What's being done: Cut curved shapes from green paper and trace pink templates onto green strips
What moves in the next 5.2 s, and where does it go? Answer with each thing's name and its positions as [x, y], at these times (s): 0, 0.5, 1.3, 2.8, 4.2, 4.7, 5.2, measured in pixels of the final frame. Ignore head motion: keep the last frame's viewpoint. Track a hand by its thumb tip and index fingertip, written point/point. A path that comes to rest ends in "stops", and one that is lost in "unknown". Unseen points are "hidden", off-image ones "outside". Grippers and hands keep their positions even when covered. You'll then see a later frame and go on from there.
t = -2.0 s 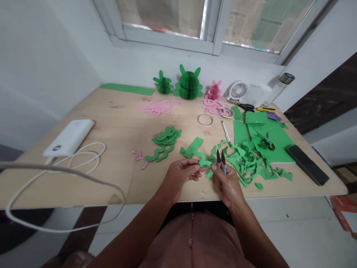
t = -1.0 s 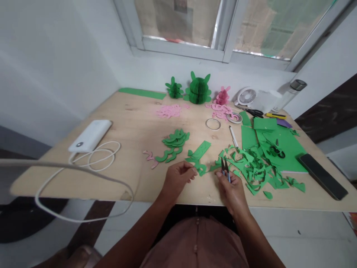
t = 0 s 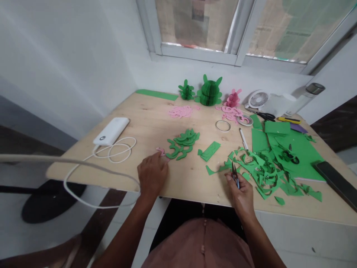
small thread snips: [235, 176] [235, 177] [236, 177] [238, 168] [303, 199] [301, 197] [274, 177]
rectangular green paper strip: [210, 151] [210, 151] [213, 150] [227, 168] [280, 185] [280, 186] [256, 173]
left hand: [164, 162]/[161, 155] [163, 159]/[166, 152] [207, 159]/[208, 160] [217, 175]/[220, 175] [240, 179]/[237, 159] [247, 177]/[250, 161] [236, 162]/[240, 156]
right hand: [227, 176]/[225, 177] [228, 177]/[225, 179] [230, 178]/[226, 179] [233, 173]/[229, 181] [284, 189]/[291, 208] [284, 189]/[291, 207] [261, 176]/[266, 191]

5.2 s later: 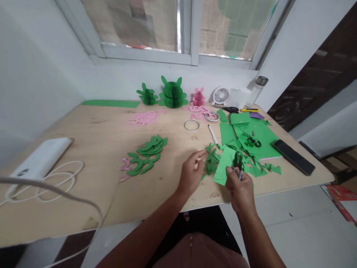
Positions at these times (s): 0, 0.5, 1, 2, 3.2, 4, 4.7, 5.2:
small thread snips: [239, 165] [206, 150] [201, 149] [207, 139] [194, 146] stops
rectangular green paper strip: [225, 165] [196, 153] [188, 149] [181, 135] [177, 136] stops
left hand: [204, 160]/[208, 152] [194, 157]/[190, 159] [188, 149]/[182, 153] [192, 140]/[191, 143] [188, 137]/[188, 140] stops
right hand: [227, 167]/[235, 180] [198, 154]/[205, 162] [193, 153]/[198, 159] [199, 140]/[199, 147] [195, 142]/[194, 155] [194, 141]/[195, 155] stops

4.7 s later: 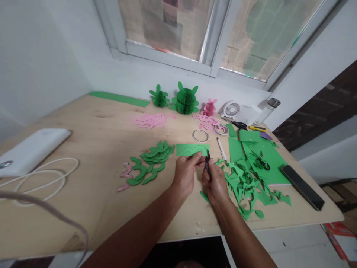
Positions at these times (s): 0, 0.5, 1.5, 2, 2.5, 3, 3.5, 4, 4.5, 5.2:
right hand: [211, 159]/[210, 175] [211, 159]/[209, 175] [210, 160]/[203, 169] [208, 161]/[206, 173] [209, 160]/[204, 173] [208, 160]/[203, 172] stops

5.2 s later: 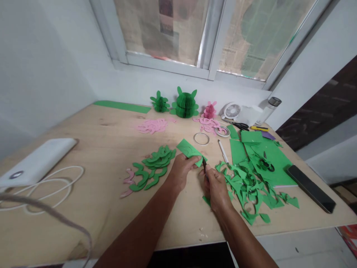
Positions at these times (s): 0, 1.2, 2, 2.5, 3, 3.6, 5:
rectangular green paper strip: [190, 151] [191, 151] [193, 151] [194, 152] [195, 151] [196, 152] [199, 152]

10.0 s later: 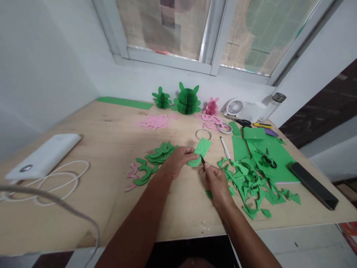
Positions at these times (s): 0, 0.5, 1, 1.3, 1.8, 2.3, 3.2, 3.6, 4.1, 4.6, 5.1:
small thread snips: [203, 162] [203, 162] [202, 163] [211, 161] [218, 162] [217, 158] [211, 161] [210, 160] [211, 163] [214, 164] hidden
rectangular green paper strip: [201, 150] [201, 151] [201, 152] [198, 146] [206, 153] [204, 155] [201, 148] [201, 149] [202, 150] [206, 156] [207, 156]
left hand: [203, 156]/[201, 161] [202, 157]/[200, 162] [201, 157]/[198, 161] [201, 151]/[198, 155] [209, 155]/[208, 157] [206, 155]/[200, 157] [200, 148]/[193, 150] [200, 149]/[198, 151] [202, 151]/[197, 152] [207, 155]/[202, 159] [209, 160]/[206, 164]
right hand: [205, 164]/[200, 176] [205, 164]/[200, 176] [204, 165]/[200, 177] [213, 160]/[204, 168] [208, 163]/[210, 169] [215, 162]/[214, 174] [212, 162]/[205, 172] [211, 162]/[211, 178] [211, 163]/[210, 179] [211, 163]/[210, 177] [213, 162]/[210, 176]

